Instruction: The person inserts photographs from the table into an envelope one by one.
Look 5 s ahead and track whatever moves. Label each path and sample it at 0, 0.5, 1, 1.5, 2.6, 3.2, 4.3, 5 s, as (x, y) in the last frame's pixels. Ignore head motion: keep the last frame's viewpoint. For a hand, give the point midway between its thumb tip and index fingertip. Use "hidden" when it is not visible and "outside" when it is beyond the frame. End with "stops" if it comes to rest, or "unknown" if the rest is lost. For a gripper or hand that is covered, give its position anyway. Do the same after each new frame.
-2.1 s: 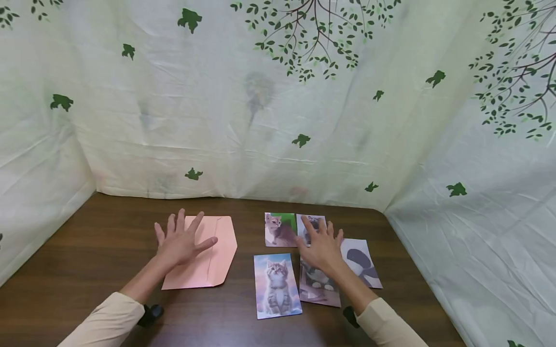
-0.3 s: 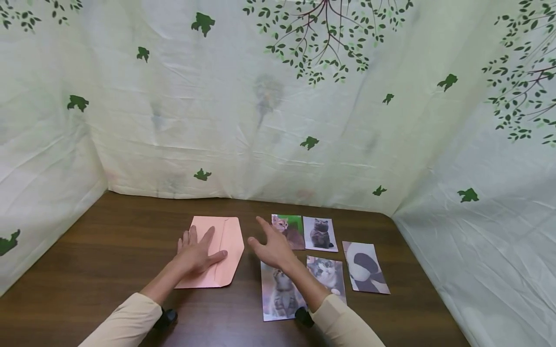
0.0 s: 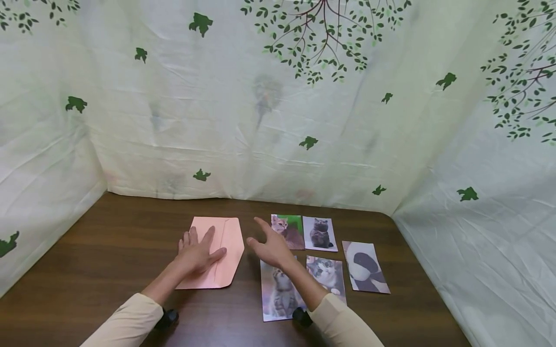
pink envelope: (213, 253) (213, 253) (213, 252) (213, 251) (223, 248) (227, 247) stops
left hand: (210, 239) (210, 238) (208, 237) (208, 235) (219, 231) stops
right hand: (244, 227) (241, 227) (241, 229) (240, 232) (259, 227) (276, 224) (337, 221) (366, 231)

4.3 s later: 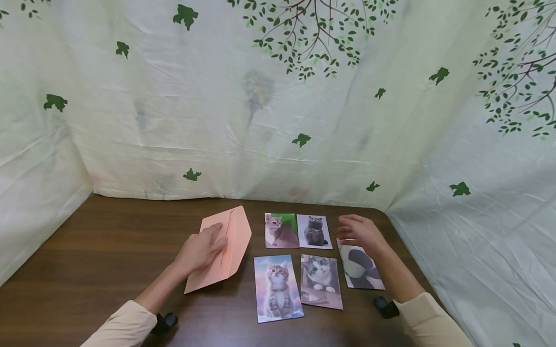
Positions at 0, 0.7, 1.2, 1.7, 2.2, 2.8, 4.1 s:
right hand: (331, 219) (360, 229) (371, 239) (371, 245) (367, 249) (364, 249) (359, 247)

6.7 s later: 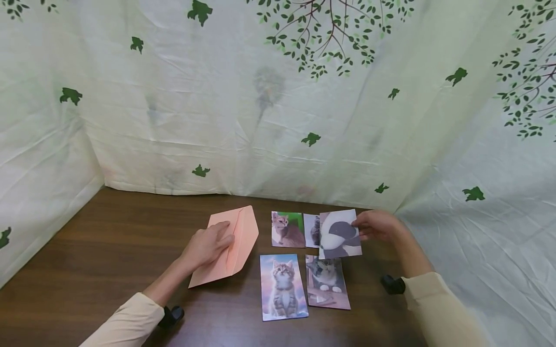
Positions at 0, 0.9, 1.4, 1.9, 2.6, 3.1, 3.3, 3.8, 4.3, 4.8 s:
penguin photo: (340, 234) (305, 224) (285, 221) (267, 228) (252, 234) (247, 236) (246, 235) (242, 237) (239, 239) (236, 240)
right hand: (343, 224) (312, 213) (293, 211) (274, 216) (259, 221) (252, 219) (250, 220) (243, 224) (237, 228) (235, 229)

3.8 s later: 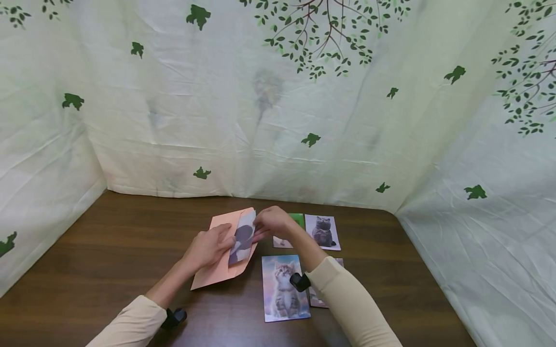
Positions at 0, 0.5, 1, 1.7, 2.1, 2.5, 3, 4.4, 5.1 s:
right hand: (243, 225) (238, 229) (235, 230) (230, 232) (231, 232) (231, 232) (243, 227) (296, 225) (323, 238)

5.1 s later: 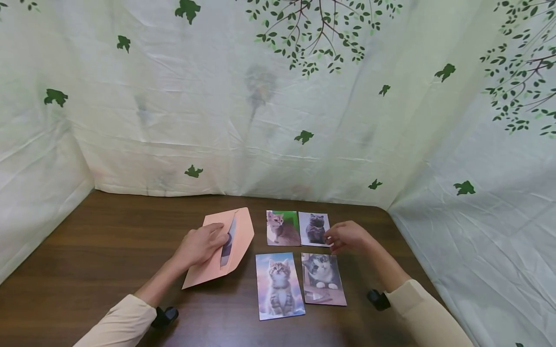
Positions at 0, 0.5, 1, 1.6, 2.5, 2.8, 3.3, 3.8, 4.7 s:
gray and white cat photo: (323, 279) (323, 279) (323, 279) (323, 279) (325, 278) (325, 275) (320, 273) (322, 269) (312, 252)
right hand: (317, 236) (327, 244) (330, 252) (328, 255) (326, 257) (325, 253) (324, 253) (325, 248) (321, 233)

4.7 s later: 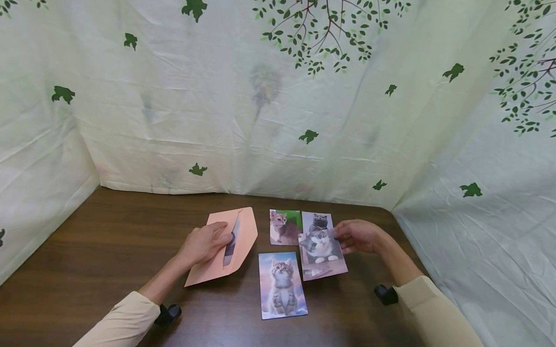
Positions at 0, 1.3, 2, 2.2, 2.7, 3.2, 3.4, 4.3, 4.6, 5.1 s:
gray and white cat photo: (321, 254) (279, 228) (257, 233) (254, 235) (248, 238) (249, 238) (247, 239) (237, 238) (235, 239) (233, 241)
right hand: (325, 233) (288, 211) (266, 217) (262, 219) (257, 220) (259, 222) (257, 222) (238, 222) (234, 224) (230, 226)

